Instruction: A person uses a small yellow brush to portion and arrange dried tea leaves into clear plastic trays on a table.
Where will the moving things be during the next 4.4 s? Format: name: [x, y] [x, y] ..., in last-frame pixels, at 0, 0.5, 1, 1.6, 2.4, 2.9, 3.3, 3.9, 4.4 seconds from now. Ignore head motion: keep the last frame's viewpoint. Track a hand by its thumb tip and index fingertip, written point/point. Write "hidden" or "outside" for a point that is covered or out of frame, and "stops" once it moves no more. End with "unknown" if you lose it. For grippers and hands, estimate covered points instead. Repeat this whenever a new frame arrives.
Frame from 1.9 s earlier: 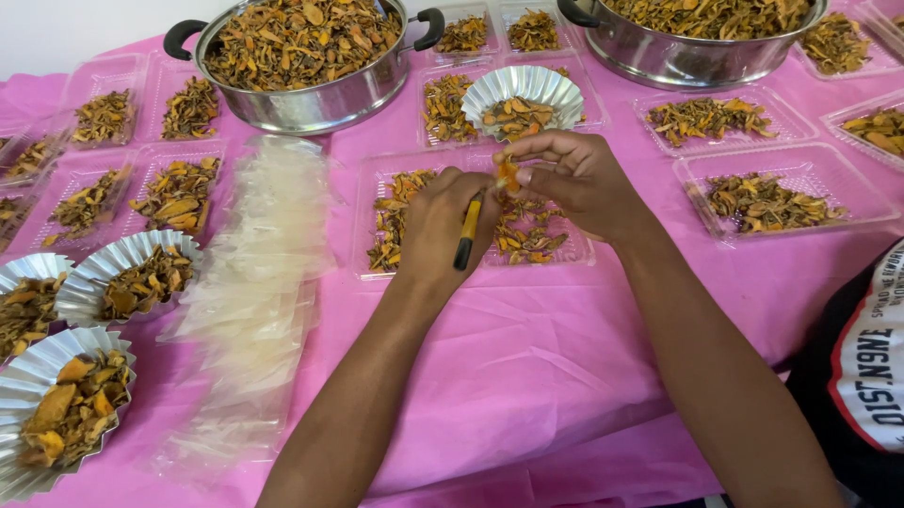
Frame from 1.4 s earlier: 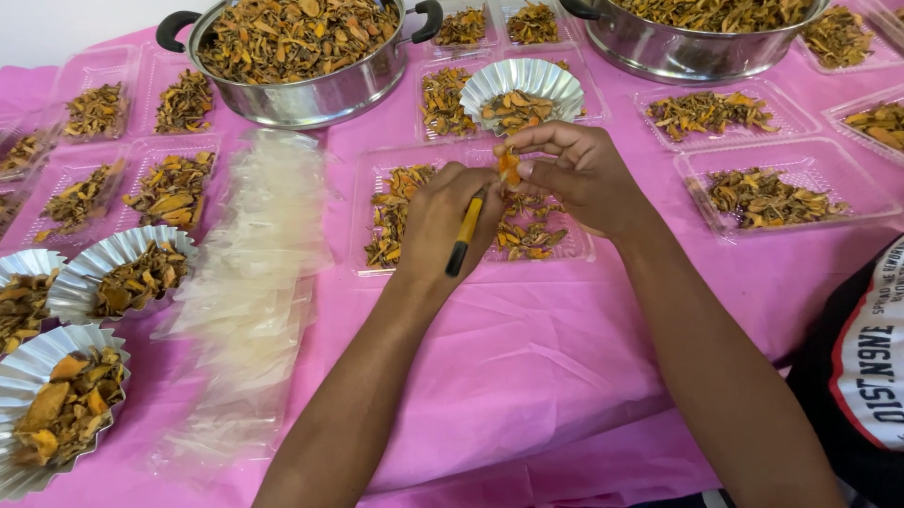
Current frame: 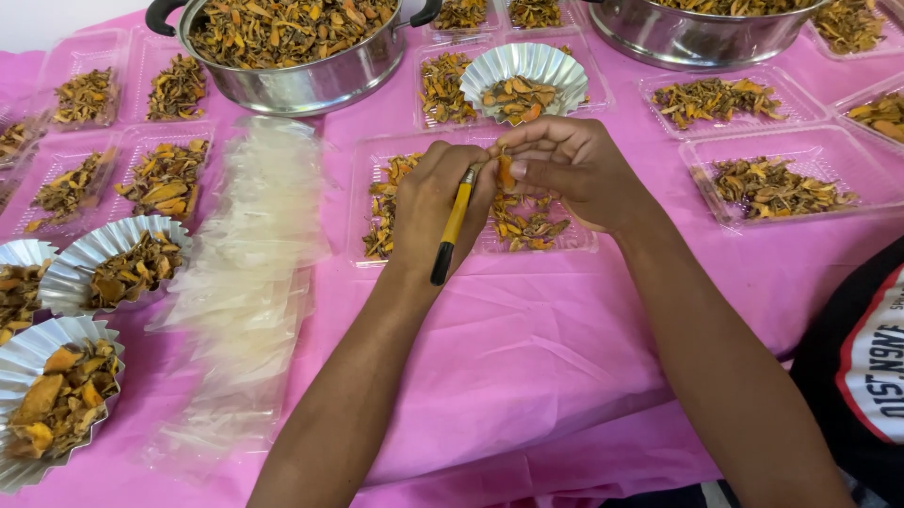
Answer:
small yellow brush with black tip: [458, 216] [456, 220] [454, 213] [426, 212] [433, 195] [466, 199] [468, 198] [460, 202] [441, 198]
broad orange dried slice: [506, 169] [506, 170] [513, 159] [515, 156] [525, 147] [524, 145] [527, 135] [515, 133] hidden
left hand: [491, 163]/[490, 161] [490, 157]/[488, 159] [495, 163]/[493, 165] [501, 162]/[503, 159] [482, 169]/[493, 129] [505, 175]/[504, 147] [516, 177]/[510, 159] [516, 175]/[513, 156] [484, 159]/[479, 140]
right hand: [514, 172]/[503, 142] [518, 174]/[506, 143] [522, 161]/[510, 134] [521, 157]/[512, 129] [535, 150]/[526, 123] [531, 149]/[524, 121] [534, 142]/[528, 114] [533, 150]/[523, 117] [559, 73]/[560, 33]

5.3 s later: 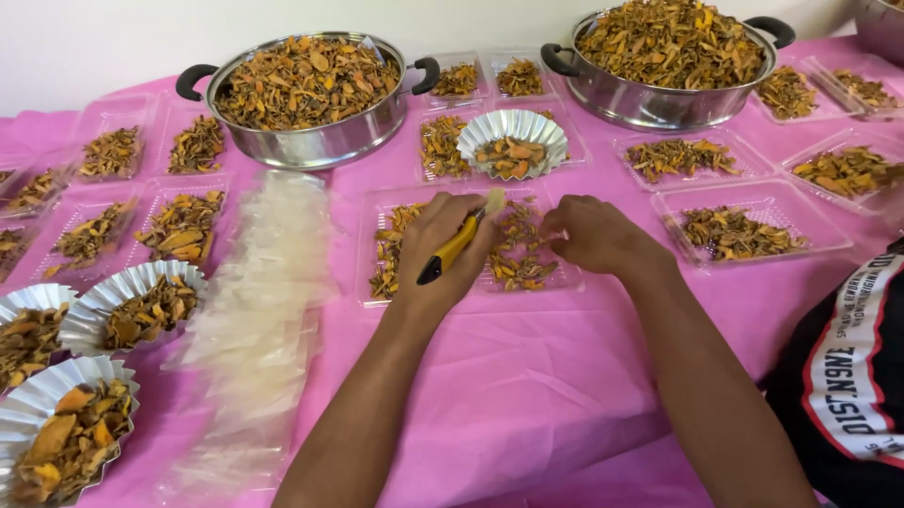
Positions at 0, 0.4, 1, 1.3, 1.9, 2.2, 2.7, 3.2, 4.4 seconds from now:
left hand: [494, 213]/[486, 200] [500, 224]/[498, 214] [496, 207]/[490, 197] [511, 218]/[501, 208] [507, 221]/[502, 220] [510, 220]/[504, 218] [496, 220]/[489, 224] [495, 214]/[490, 220] [502, 223]/[496, 214]
right hand: [554, 241]/[544, 238] [535, 228]/[533, 226] [525, 206]/[518, 187] [517, 209]/[509, 190] [517, 202]/[518, 186] [513, 205]/[513, 188] [515, 217]/[515, 196] [511, 215]/[514, 197] [520, 219]/[520, 191]

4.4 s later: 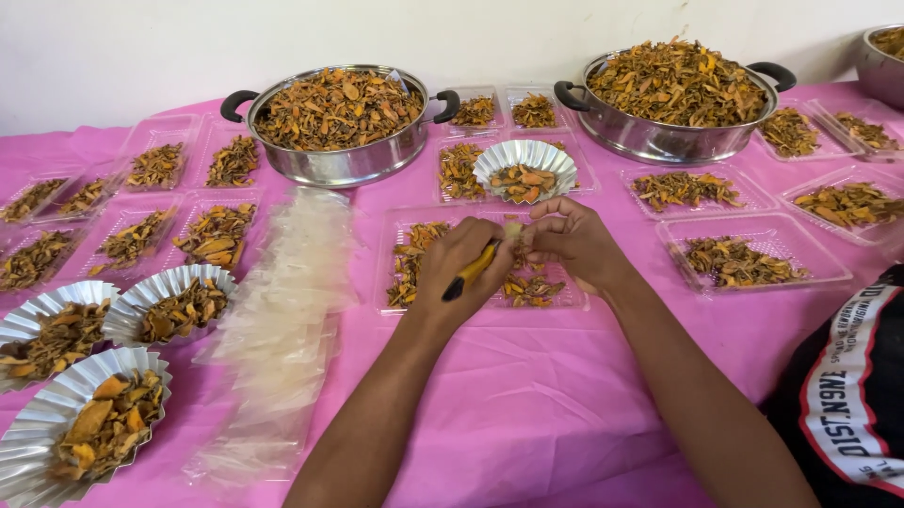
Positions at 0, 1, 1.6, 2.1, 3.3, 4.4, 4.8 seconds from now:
small yellow brush with black tip: [480, 264] [484, 259] [484, 257] [483, 256] [484, 262] [457, 267] [464, 264]
right hand: [530, 243]/[531, 217] [551, 210]/[545, 222] [516, 277]/[520, 274] [504, 274]/[518, 273] [521, 277]/[516, 274] [538, 236]/[532, 222] [542, 234]/[540, 220]

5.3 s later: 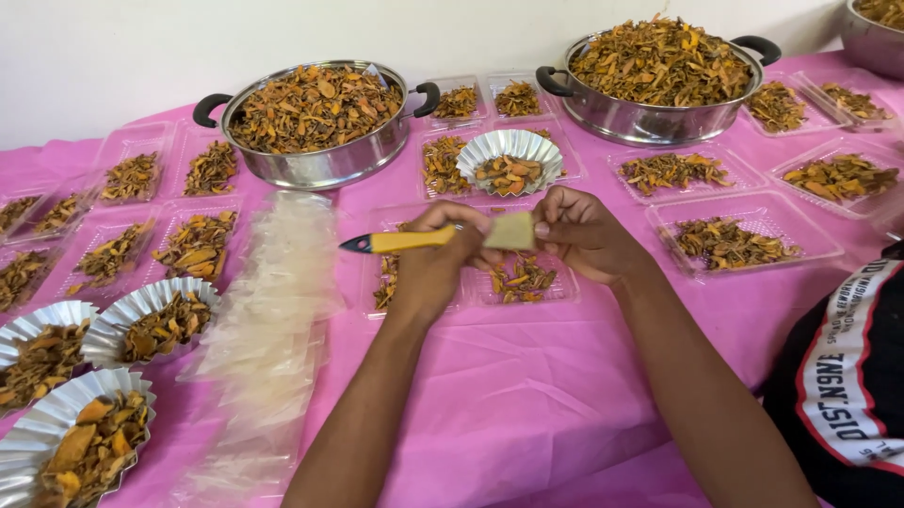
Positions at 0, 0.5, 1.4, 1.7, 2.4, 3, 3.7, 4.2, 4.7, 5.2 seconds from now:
small yellow brush with black tip: [432, 237] [438, 238] [411, 233] [419, 236] [442, 249] [437, 250] [464, 258] stops
thin dried sliver: [535, 226] [533, 231] [526, 166] hidden hidden hidden hidden hidden hidden hidden
small orange dried slice: hidden hidden hidden hidden [508, 229] [512, 217] [517, 220] [519, 209] [519, 187] [519, 167]
left hand: [485, 229]/[488, 224] [487, 239]/[488, 235] [460, 218]/[461, 215] [465, 219]/[466, 217] [482, 228]/[479, 227] [485, 216]/[476, 210] [492, 239]/[500, 217] [496, 245]/[503, 229] [495, 240]/[505, 224] [492, 231]/[493, 211]
right hand: [537, 231]/[551, 220] [536, 235]/[551, 224] [526, 180]/[532, 173] [526, 228]/[526, 230] [512, 234]/[506, 225] [520, 223]/[510, 200] [521, 221]/[513, 202] [526, 215]/[515, 197] [527, 219]/[515, 197] [521, 172]/[516, 153]

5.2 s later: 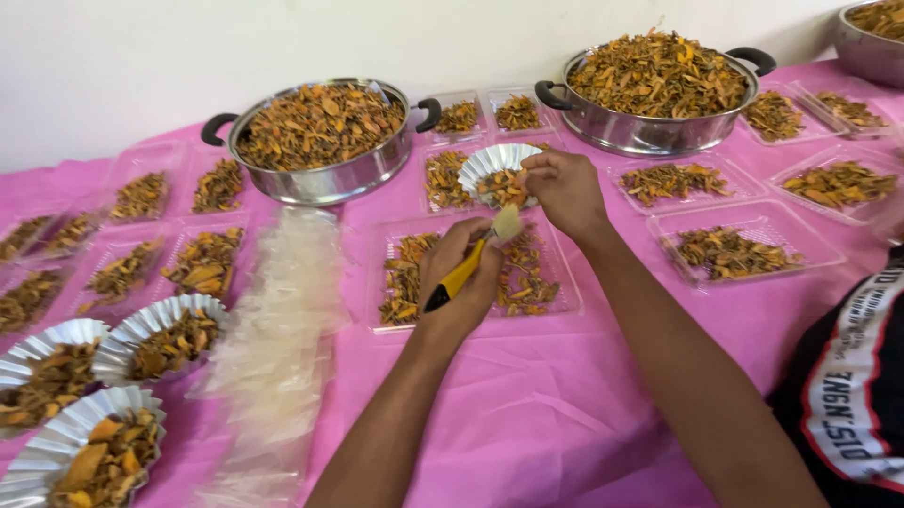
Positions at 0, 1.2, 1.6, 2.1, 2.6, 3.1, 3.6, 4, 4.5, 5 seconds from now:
small yellow brush with black tip: [469, 265] [450, 262] [455, 261] [438, 259] [440, 254] [438, 256] [435, 255] [437, 257] [441, 261] [473, 268]
left hand: [497, 241]/[497, 222] [473, 232]/[472, 217] [480, 245]/[483, 239] [467, 238]/[472, 226] [466, 235]/[469, 221] [471, 241]/[478, 226] [466, 234]/[469, 220] [467, 237]/[470, 223] [468, 231]/[470, 214] [497, 247]/[498, 232]
right hand: [524, 183]/[518, 164] [512, 242]/[504, 242] [515, 224]/[506, 212] [515, 221]/[510, 203] [518, 216]/[512, 202] [513, 226]/[501, 207] [510, 222]/[498, 206] [512, 226]/[506, 204] [499, 230]/[493, 216] [513, 220]/[499, 207]

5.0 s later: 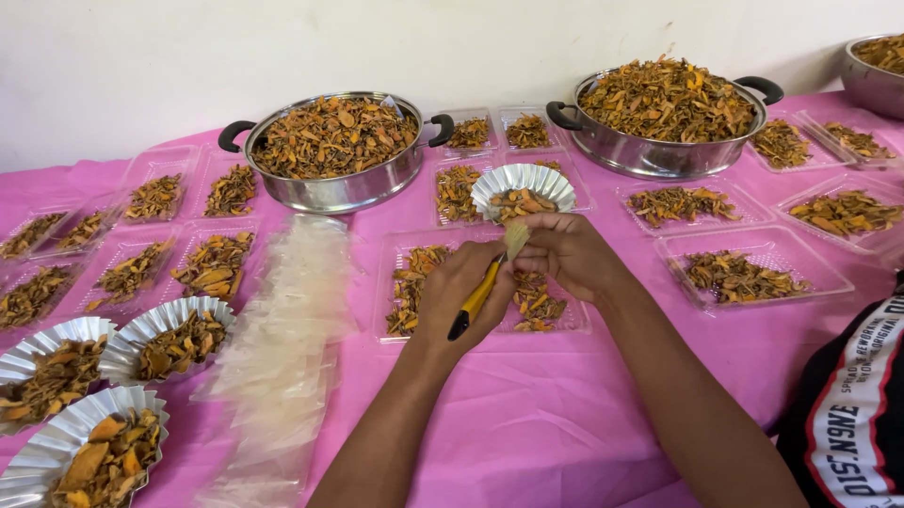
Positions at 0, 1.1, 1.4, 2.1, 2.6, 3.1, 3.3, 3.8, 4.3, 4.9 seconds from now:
small yellow brush with black tip: [484, 286] [484, 286] [486, 280] [469, 274] [467, 274] [474, 277] [474, 277] [476, 276] [477, 278] [487, 289]
left hand: [509, 267]/[510, 252] [511, 272]/[510, 259] [508, 277]/[505, 264] [500, 256]/[500, 237] [489, 251]/[486, 229] [497, 254]/[496, 239] [497, 257]/[495, 240] [498, 257]/[496, 241] [499, 260]/[498, 244] [516, 266]/[519, 253]
right hand: [524, 240]/[510, 226] [527, 230]/[519, 216] [525, 231]/[519, 219] [525, 224]/[521, 211] [549, 233]/[546, 227] [548, 310]/[545, 291] [550, 312]/[551, 294] [562, 315]/[564, 309] [555, 307]/[557, 310] [536, 257]/[536, 256]

